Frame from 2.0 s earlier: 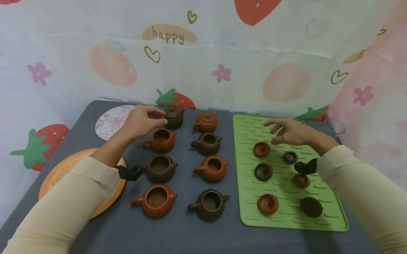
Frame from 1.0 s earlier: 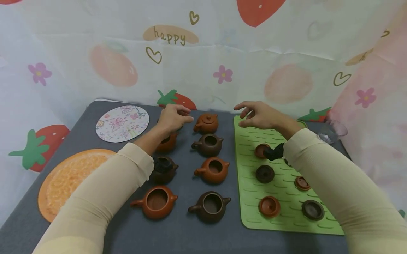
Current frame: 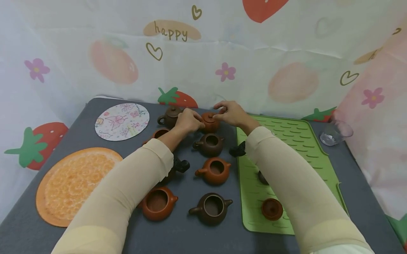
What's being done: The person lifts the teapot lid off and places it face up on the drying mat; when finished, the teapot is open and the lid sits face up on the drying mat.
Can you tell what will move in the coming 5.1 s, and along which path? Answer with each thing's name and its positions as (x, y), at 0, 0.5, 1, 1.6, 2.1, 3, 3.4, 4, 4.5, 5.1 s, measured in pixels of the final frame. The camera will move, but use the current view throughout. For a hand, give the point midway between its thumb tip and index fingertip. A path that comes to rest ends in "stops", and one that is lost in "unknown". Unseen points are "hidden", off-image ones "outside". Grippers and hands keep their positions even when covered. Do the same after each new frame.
small red-brown clay teapot lid: (209, 116) (207, 117) (208, 117) (209, 114) (214, 108) (233, 99) (252, 101) (273, 112) (279, 123) (285, 134)
right hand: (210, 114) (205, 116) (205, 117) (208, 115) (215, 110) (232, 98) (246, 101) (265, 112) (270, 124) (275, 134)

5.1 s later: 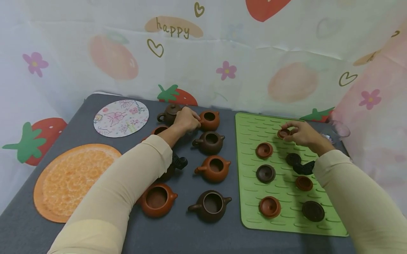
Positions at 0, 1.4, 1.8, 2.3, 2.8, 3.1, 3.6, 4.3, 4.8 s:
small red-brown clay teapot lid: (284, 133) (289, 145) (287, 142) stops
left hand: (199, 123) (199, 123) (199, 123) (199, 123) (199, 117) (197, 110) (183, 103) (164, 108) (165, 115)
right hand: (274, 133) (279, 142) (278, 139) (277, 136) (279, 128) (278, 121) (273, 115) (256, 110) (231, 103)

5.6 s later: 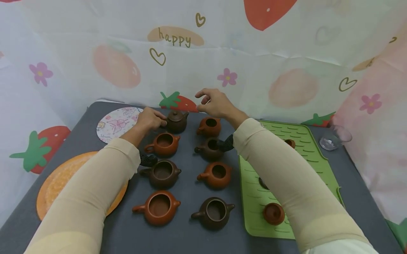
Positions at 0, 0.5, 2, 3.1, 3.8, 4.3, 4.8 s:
dark brown clay teapot lid: (176, 116) (176, 116) (175, 116) (175, 106) (192, 101) (207, 105) (230, 103)
right hand: (194, 105) (178, 110) (175, 113) (177, 104) (192, 103) (204, 106) (225, 106)

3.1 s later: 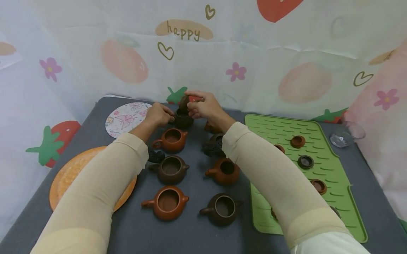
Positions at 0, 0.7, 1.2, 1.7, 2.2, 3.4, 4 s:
dark brown clay teapot lid: (184, 102) (201, 97) (217, 101) (240, 98) (259, 104) (273, 126) (273, 132)
right hand: (184, 99) (200, 99) (213, 102) (234, 102) (252, 105) (265, 125) (265, 131)

